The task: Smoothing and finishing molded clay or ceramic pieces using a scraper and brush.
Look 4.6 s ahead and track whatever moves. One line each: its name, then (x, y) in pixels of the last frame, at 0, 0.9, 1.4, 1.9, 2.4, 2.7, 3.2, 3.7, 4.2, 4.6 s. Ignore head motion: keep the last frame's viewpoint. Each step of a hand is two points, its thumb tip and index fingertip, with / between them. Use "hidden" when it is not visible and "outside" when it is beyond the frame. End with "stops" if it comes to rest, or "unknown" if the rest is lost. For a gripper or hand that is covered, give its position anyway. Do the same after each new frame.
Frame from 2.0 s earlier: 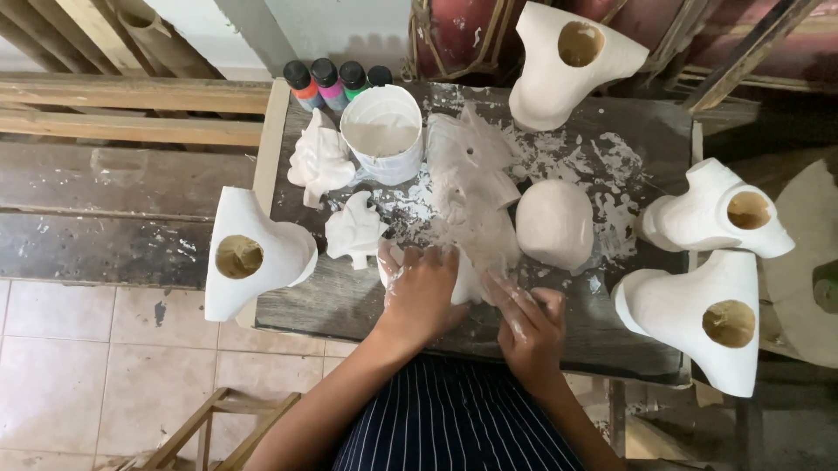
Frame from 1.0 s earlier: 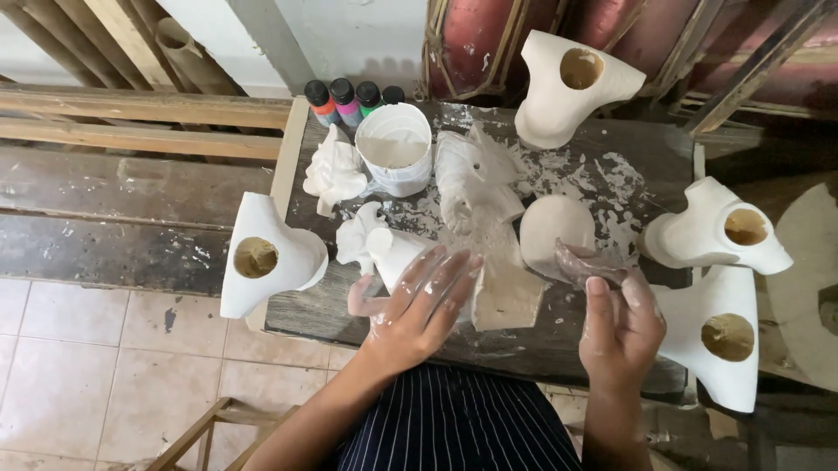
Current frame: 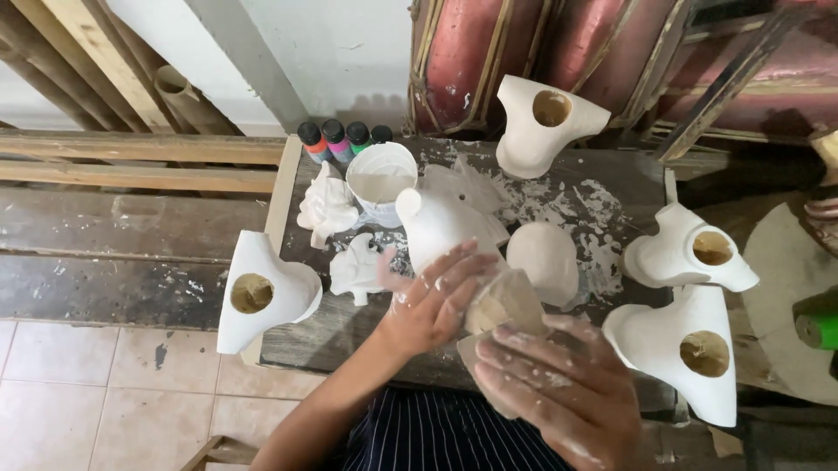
white puppet torso with bare wooden base: (465, 264) (485, 286) (480, 302) (491, 302) (482, 282) (487, 287) (488, 284) (483, 276) (485, 277) (485, 285)
small grey sandpaper piece: (484, 364) (519, 305) (538, 273) (542, 279) (534, 284) (540, 286) (540, 262) (535, 284) (551, 256) (547, 262)
left hand: (474, 288)/(491, 270) (461, 339)/(470, 210) (488, 341)/(466, 238) (490, 337)/(483, 252) (492, 327)/(463, 226) (493, 329)/(464, 222) (495, 327)/(477, 224) (484, 330)/(471, 230) (479, 322)/(458, 205) (497, 326)/(487, 237)
right hand: (540, 391)/(513, 351) (571, 290)/(558, 261) (547, 310)/(523, 289) (556, 314)/(537, 295) (538, 316)/(529, 300) (541, 313)/(531, 295) (539, 300)/(537, 287) (548, 317)/(527, 299) (559, 288)/(548, 268) (555, 299)/(527, 275)

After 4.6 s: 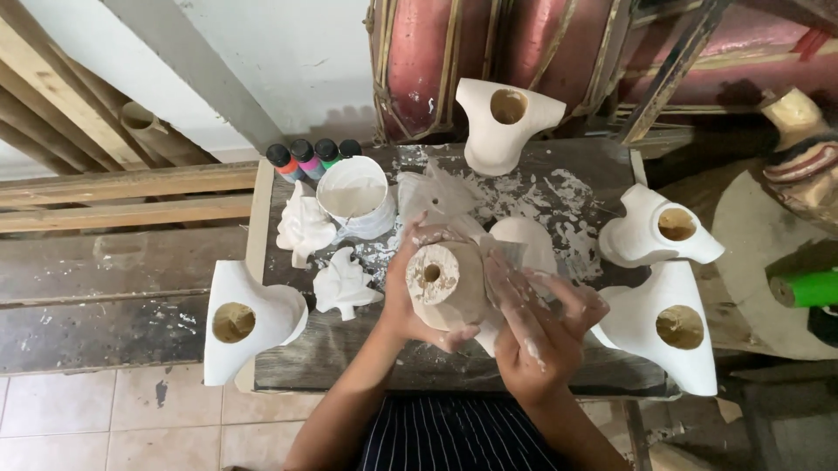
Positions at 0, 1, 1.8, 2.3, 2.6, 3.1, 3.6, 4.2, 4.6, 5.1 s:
white puppet torso with bare wooden base: (456, 288) (450, 280) (462, 289) (455, 286) (457, 290) (479, 295) (484, 287) (427, 276) (444, 277) (468, 274)
small grey sandpaper piece: (511, 259) (503, 268) (504, 250) (501, 265) (501, 266) hidden hidden hidden (439, 350) (439, 350)
left hand: (472, 327)/(453, 240) (455, 318)/(421, 224) (466, 335)/(442, 233) (463, 328)/(426, 230) (469, 337)/(455, 245) (496, 353)/(482, 252) (498, 338)/(476, 247) (393, 252)/(395, 204) (369, 238)/(399, 214) (440, 242)/(427, 219)
right hand: (523, 294)/(492, 275) (515, 300)/(512, 290) (536, 258)/(520, 252) (520, 295)/(498, 283) (517, 296)/(502, 280) (528, 282)/(511, 262) (555, 294)/(551, 276) (496, 323)/(497, 288) (437, 343)/(503, 238) (544, 291)/(516, 238)

